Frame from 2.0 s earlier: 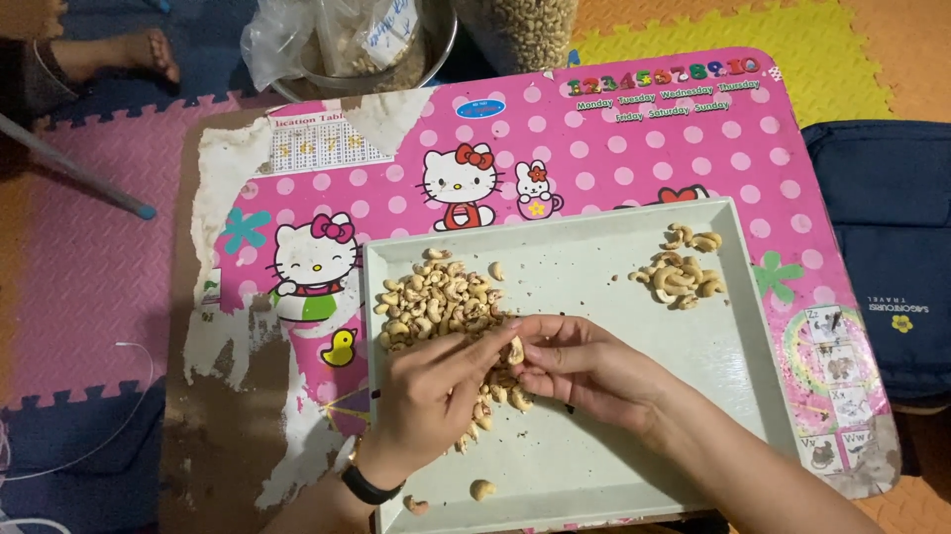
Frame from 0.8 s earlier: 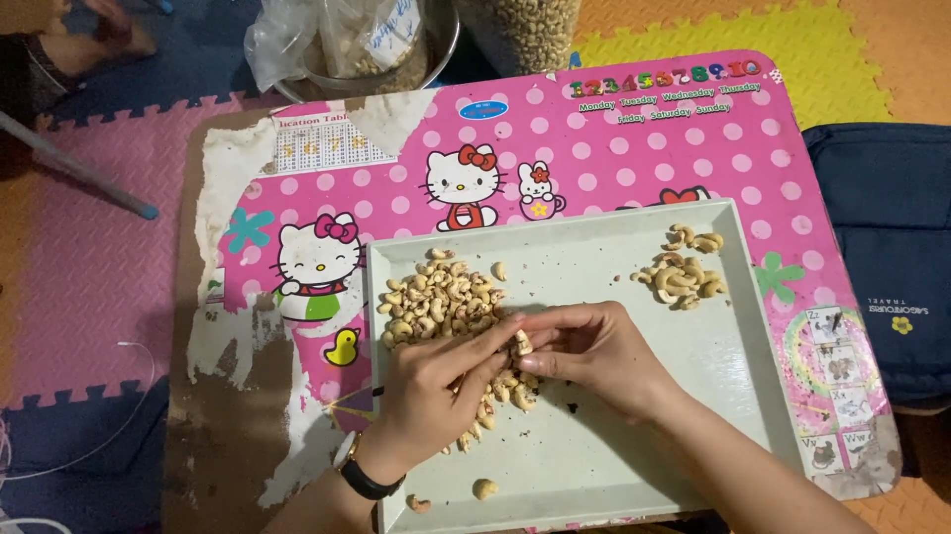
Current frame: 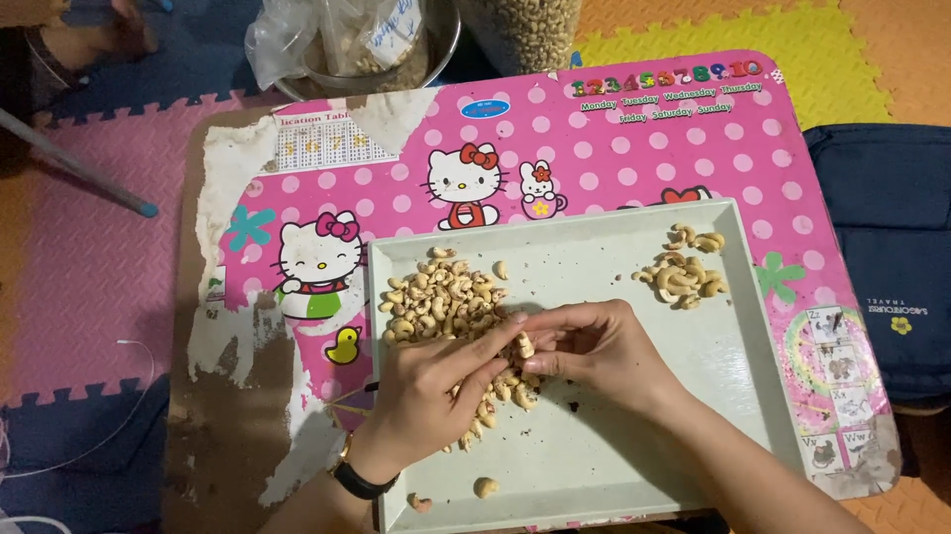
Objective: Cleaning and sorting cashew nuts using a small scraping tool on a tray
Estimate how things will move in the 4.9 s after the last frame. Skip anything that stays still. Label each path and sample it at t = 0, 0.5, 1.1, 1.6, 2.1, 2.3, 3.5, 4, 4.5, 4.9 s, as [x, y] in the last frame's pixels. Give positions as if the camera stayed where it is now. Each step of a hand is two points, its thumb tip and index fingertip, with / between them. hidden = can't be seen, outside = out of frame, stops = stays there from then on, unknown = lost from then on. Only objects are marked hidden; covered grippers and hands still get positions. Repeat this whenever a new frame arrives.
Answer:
small black scraping knife: [446, 365] [439, 361] [476, 395] [497, 416] [503, 434] [435, 405] [445, 371] [440, 368] [445, 366] [448, 365]
cashew nut: [525, 346] [525, 342] hidden hidden hidden hidden [671, 321] stops
cashew nut: hidden hidden hidden hidden [467, 282] [517, 305] [533, 350] [523, 337] stops
left hand: [495, 363]/[520, 317] [482, 343]/[513, 318] [524, 396]/[518, 402] [538, 426]/[541, 424] [551, 457]/[579, 418] [498, 406]/[509, 352] [494, 365]/[525, 319] [474, 348]/[512, 311] [490, 353]/[519, 308] [493, 353]/[519, 316]
right hand: [531, 369]/[517, 331] [531, 367]/[513, 334] [665, 297]/[655, 272] [458, 287]/[439, 265] [481, 288]/[466, 271] [528, 303]/[505, 283] [540, 342]/[526, 332] [536, 328]/[520, 322] stops

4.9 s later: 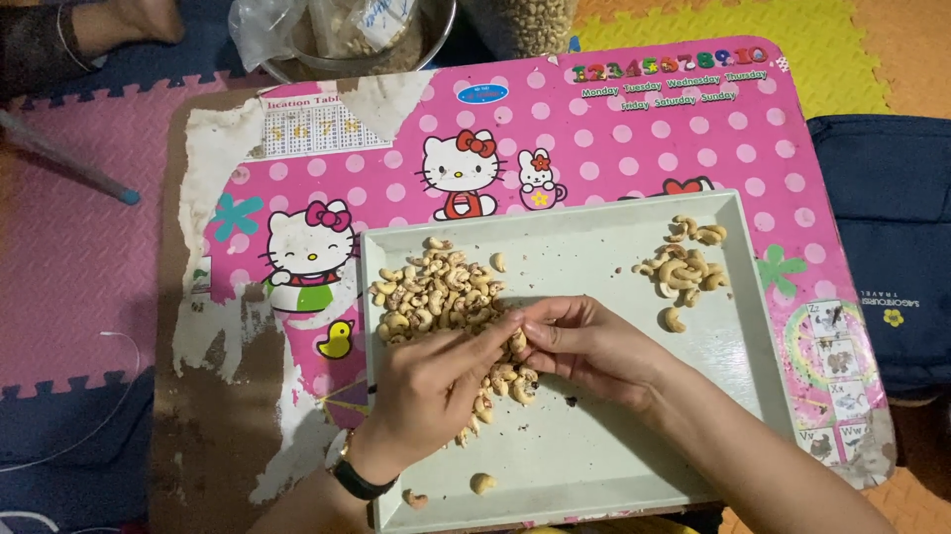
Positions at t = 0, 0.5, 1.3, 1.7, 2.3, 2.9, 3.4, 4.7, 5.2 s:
cashew nut: [517, 341] [518, 340] [513, 335] [514, 329] [513, 343] [512, 322] [513, 326] [515, 342] [517, 347]
left hand: [487, 353]/[515, 316] [487, 354]/[514, 311] [477, 348]/[494, 310] [492, 348]/[488, 303] [472, 346]/[510, 315] [484, 350]/[479, 337] [485, 351]/[488, 318] [476, 347]/[508, 308] [472, 359]/[509, 322]
right hand: [531, 330]/[516, 324] [533, 334]/[515, 324] [542, 337]/[521, 322] [535, 345]/[513, 317] [528, 353]/[523, 334] [523, 347]/[516, 323] [515, 353]/[513, 318] [531, 334]/[511, 329] [532, 342]/[512, 332]

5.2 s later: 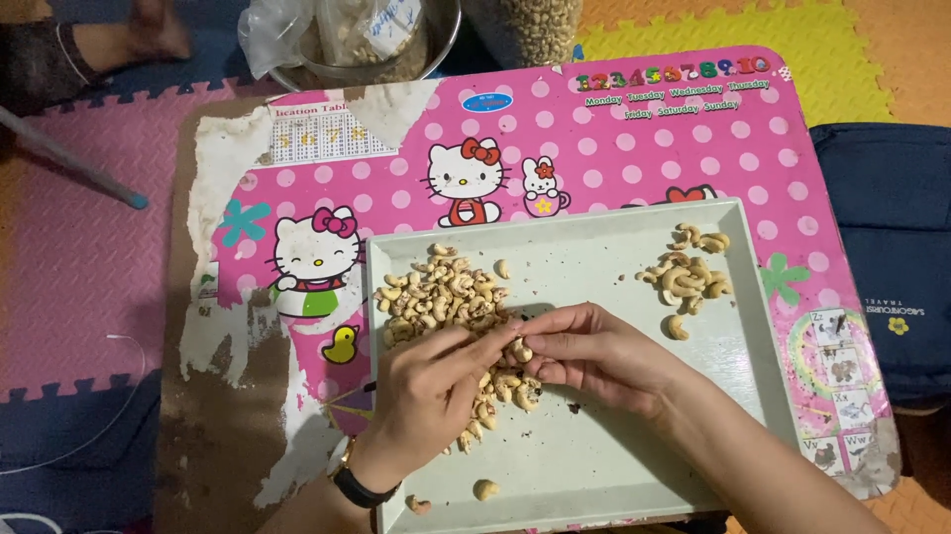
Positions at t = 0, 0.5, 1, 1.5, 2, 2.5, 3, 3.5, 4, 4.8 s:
small black scraping knife: [441, 365] [454, 380] [490, 405] [484, 409] [425, 399] [442, 377] [443, 375] [445, 374] [439, 373] [449, 373]
cashew nut: hidden hidden hidden hidden [521, 307] [514, 324] [517, 333] stops
left hand: [477, 361]/[514, 324] [500, 370]/[533, 341] [530, 402]/[531, 403] [538, 418]/[529, 424] [486, 364]/[492, 313] [487, 357]/[503, 305] [480, 359]/[508, 313] [481, 359]/[510, 315] [469, 351]/[513, 314] [480, 363]/[513, 317]
right hand: [537, 345]/[517, 335] [657, 300]/[641, 260] [617, 270]/[599, 246] [409, 276]/[394, 271] [538, 309]/[533, 307] [532, 340]/[511, 316] [528, 350]/[512, 324] [532, 350]/[513, 321] [528, 354]/[515, 328] [527, 360]/[517, 328]

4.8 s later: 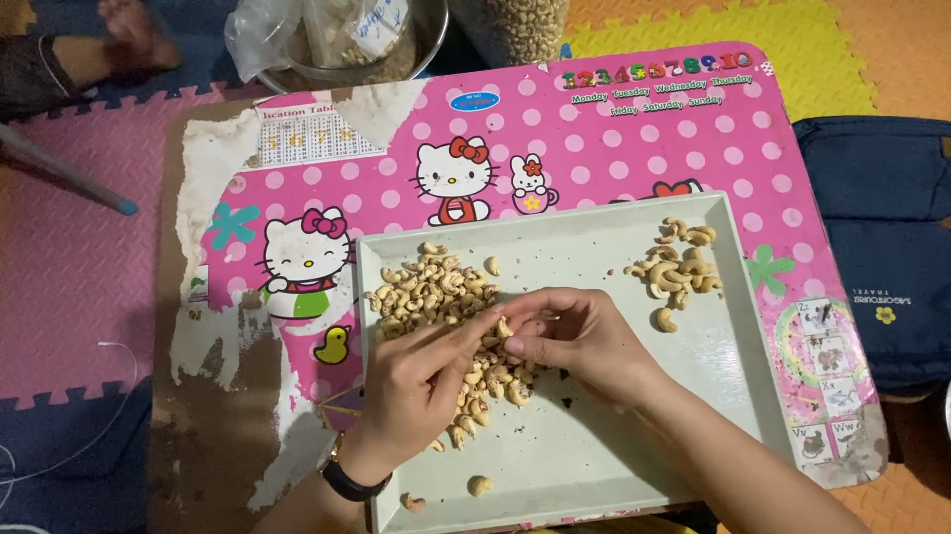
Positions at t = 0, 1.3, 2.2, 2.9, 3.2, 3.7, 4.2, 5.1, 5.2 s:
right hand: [512, 351]/[502, 320] [525, 325]/[512, 311] stops

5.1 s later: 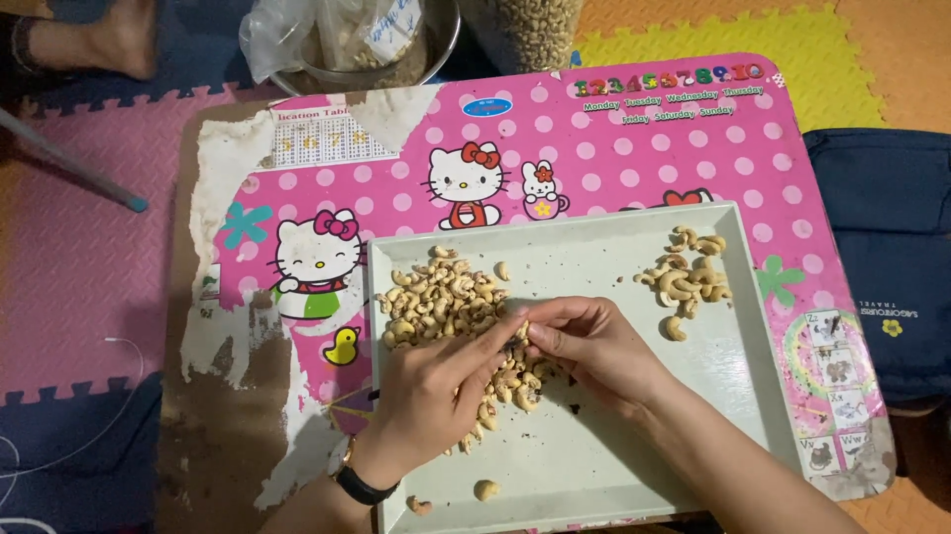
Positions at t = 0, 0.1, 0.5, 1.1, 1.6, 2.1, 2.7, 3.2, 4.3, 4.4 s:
left hand: [490, 358]/[519, 308] [481, 359]/[518, 312] [482, 350]/[514, 305] [474, 348]/[513, 306] [489, 358]/[518, 310] [487, 354]/[512, 311] [469, 355]/[513, 312] [483, 368]/[522, 321] [477, 348]/[510, 315] [477, 357]/[509, 315]
right hand: [533, 335]/[523, 321] [534, 337]/[523, 326] [534, 335]/[521, 325] [535, 333]/[517, 322] [535, 321]/[510, 303] [529, 330]/[510, 325] [529, 334]/[512, 334] [531, 339]/[511, 331] [531, 336]/[517, 331] [534, 340]/[524, 327]

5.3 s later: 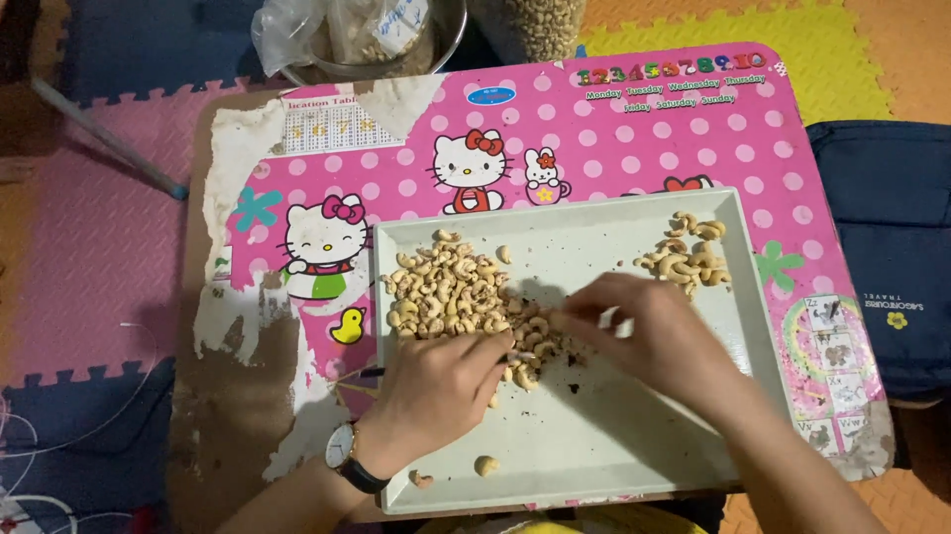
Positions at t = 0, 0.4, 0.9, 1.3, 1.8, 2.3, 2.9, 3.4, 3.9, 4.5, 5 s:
small black scraping knife: [443, 366] [458, 391] [471, 413] [432, 378] [447, 358] [448, 348] stops
cashew nut: hidden hidden hidden [508, 294] [526, 313] [521, 313] [520, 318] [519, 313] [517, 318] stops
left hand: [493, 357]/[506, 334] [498, 382]/[503, 382] [515, 409]/[525, 400] [483, 359]/[491, 313] [490, 346]/[517, 291] [491, 336]/[512, 288] [491, 341]/[512, 288] [485, 333]/[509, 286] [493, 341]/[511, 284] [486, 334]/[513, 287] [478, 333]/[519, 293]
right hand: [570, 329]/[566, 316] [676, 293]/[674, 264] [482, 281]/[464, 265] [521, 303]/[505, 294] [542, 313]/[521, 301] [541, 315]/[516, 300] [539, 319]/[519, 308] stops

